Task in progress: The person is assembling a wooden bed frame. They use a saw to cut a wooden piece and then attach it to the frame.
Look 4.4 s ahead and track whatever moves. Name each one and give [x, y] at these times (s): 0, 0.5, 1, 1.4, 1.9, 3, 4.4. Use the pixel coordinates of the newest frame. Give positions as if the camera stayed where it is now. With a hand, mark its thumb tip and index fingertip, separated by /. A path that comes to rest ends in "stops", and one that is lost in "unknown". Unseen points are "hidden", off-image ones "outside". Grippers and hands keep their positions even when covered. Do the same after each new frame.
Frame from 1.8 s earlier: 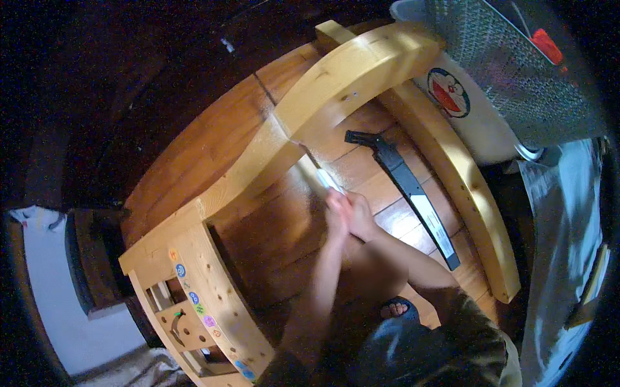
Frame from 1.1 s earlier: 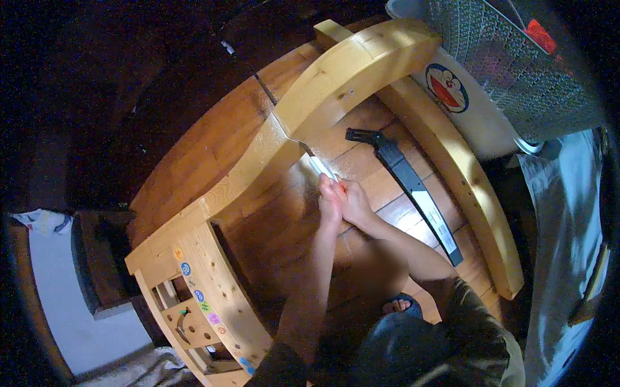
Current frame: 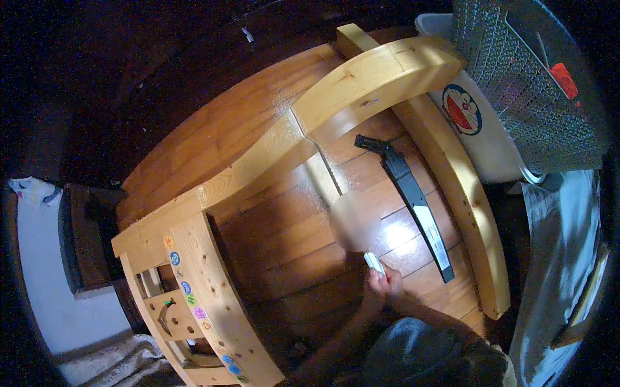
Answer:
hand saw with white and red handle: [368, 255] [359, 208] [333, 147] [383, 233] [385, 241] [349, 167] [335, 178]
left hand: [370, 266]/[377, 259] [371, 233]/[382, 230] [334, 166]/[353, 177] [385, 244]/[386, 243] [391, 258]/[391, 255] [353, 191]/[366, 202] [336, 198]/[355, 194]
right hand: [374, 270]/[370, 268] [365, 228]/[363, 228] [341, 186]/[339, 189] [380, 254]/[378, 256] [386, 256]/[384, 262] [367, 199]/[362, 207] [350, 203]/[349, 201]

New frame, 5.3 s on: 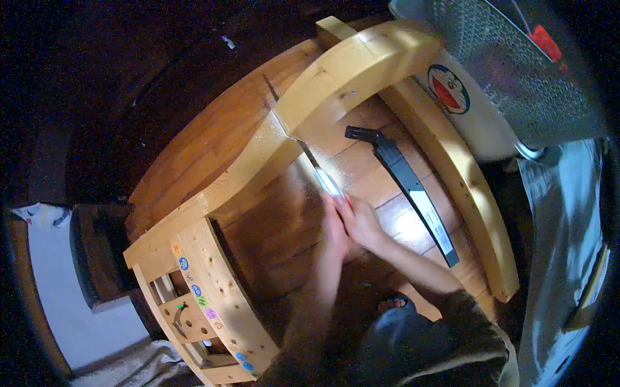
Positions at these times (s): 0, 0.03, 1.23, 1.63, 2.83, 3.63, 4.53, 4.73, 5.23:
hand saw with white and red handle: [319, 171] [308, 162] [309, 165] [361, 237] [391, 234] [369, 209] [325, 155] [370, 221] [324, 158]
left hand: [323, 202]/[347, 198] [315, 193]/[340, 191] [321, 190]/[338, 187] [356, 241]/[369, 236] [377, 243]/[390, 250] [371, 228]/[382, 233] [335, 173]/[349, 181] [372, 239]/[381, 244] [333, 177]/[347, 185]
right hand: [343, 206]/[343, 200] [336, 200]/[337, 197] [336, 201]/[334, 192] [367, 250]/[362, 244] [398, 248]/[392, 246] [378, 233]/[376, 230] [350, 184]/[347, 190] [373, 239]/[370, 240] [347, 186]/[344, 194]

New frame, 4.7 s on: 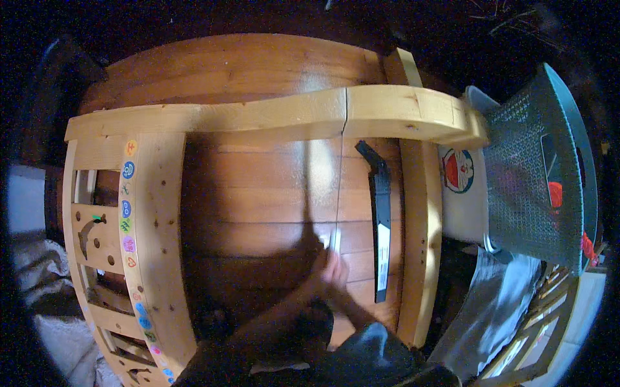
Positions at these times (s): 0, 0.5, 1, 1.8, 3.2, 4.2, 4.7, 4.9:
hand saw with white and red handle: [336, 230] [336, 153] [339, 176] [338, 145] [332, 145] [330, 245] [335, 167] [326, 239]
left hand: [331, 247]/[335, 255] [336, 175]/[341, 189] [338, 199]/[340, 214] [336, 167]/[340, 183] [332, 169]/[339, 183] [332, 261]/[339, 266] [332, 189]/[338, 201] [324, 257]/[331, 259]
right hand: [331, 247]/[325, 247] [341, 190]/[329, 193] [333, 213]/[326, 215] [340, 180]/[328, 183] [337, 182]/[328, 183] [323, 271]/[331, 266] [338, 198]/[328, 200] [332, 258]/[324, 257]

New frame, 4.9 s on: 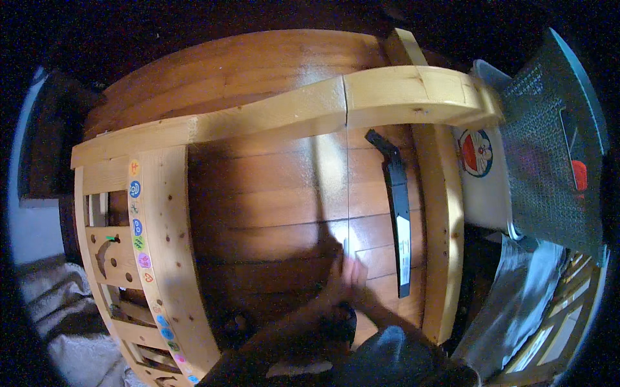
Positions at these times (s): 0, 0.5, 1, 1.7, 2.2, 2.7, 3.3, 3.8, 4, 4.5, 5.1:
hand saw with white and red handle: [348, 237] [356, 148] [353, 232] [357, 247] [355, 218] [354, 138] [357, 247] [351, 141] [353, 238] [353, 136] [355, 149]
left hand: [346, 255]/[353, 257] [356, 169]/[360, 183] [353, 245]/[360, 258] [360, 267]/[361, 278] [355, 242]/[360, 255] [356, 158]/[362, 177] [359, 267]/[363, 270] [350, 164]/[359, 180] [354, 252]/[358, 267] [354, 156]/[362, 173] [353, 169]/[363, 186]
right hand: [354, 256]/[346, 256] [364, 183]/[349, 188] [349, 259]/[347, 259] [353, 266]/[347, 265] [355, 248]/[349, 244] [361, 172]/[347, 177] [356, 261]/[349, 262] [361, 181]/[346, 185] [348, 264]/[348, 257] [364, 172]/[348, 176] [360, 183]/[349, 190]

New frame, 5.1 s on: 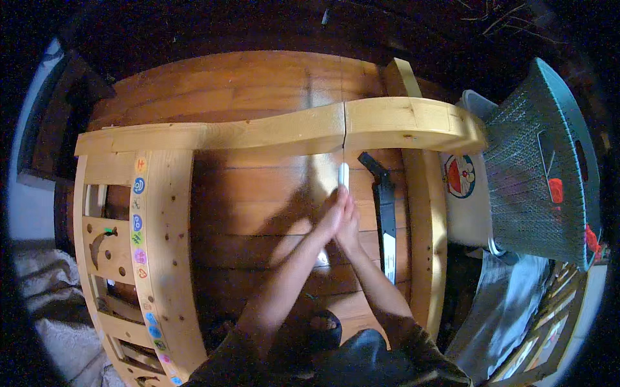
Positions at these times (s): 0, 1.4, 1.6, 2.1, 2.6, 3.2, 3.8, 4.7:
hand saw with white and red handle: [344, 167] [341, 217] [344, 158] [338, 236] [335, 238] [343, 179] [341, 163] [342, 176]
left hand: [341, 186]/[350, 202] [336, 241]/[345, 253] [344, 177]/[349, 192] [338, 260]/[345, 271] [336, 260]/[341, 259] [342, 210]/[351, 222] [339, 180]/[347, 195] [342, 201]/[347, 213]
right hand: [347, 199]/[336, 206] [343, 248]/[339, 248] [348, 193]/[336, 200] [332, 267]/[336, 256] [338, 263]/[332, 263] [351, 212]/[339, 219] [340, 192]/[336, 192] [346, 212]/[335, 211]

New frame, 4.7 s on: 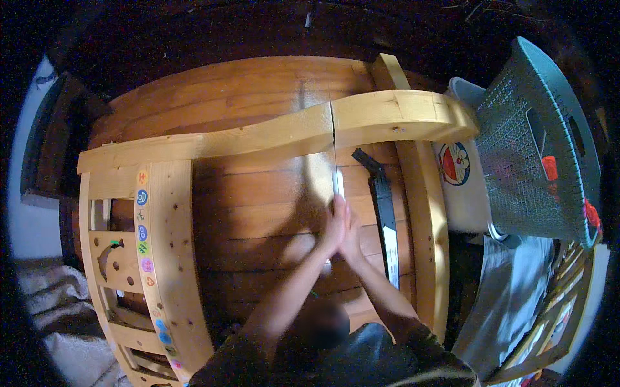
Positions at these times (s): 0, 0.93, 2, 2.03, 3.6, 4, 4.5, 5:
hand saw with white and red handle: [337, 175] [340, 250] [338, 247] [337, 205] [340, 211] [335, 181] [335, 158] [335, 257]
left hand: [339, 199]/[345, 211] [346, 262]/[355, 265] [336, 251]/[345, 255] [336, 233]/[345, 240] [339, 233]/[344, 245] [337, 204]/[341, 211] [335, 177]/[344, 191] [336, 275]/[346, 279]
right hand: [343, 210]/[333, 209] [334, 269]/[340, 259] [333, 252]/[332, 250] [335, 236]/[333, 236] [338, 243]/[338, 242] [346, 213]/[335, 215] [339, 189]/[335, 193] [326, 266]/[333, 260]

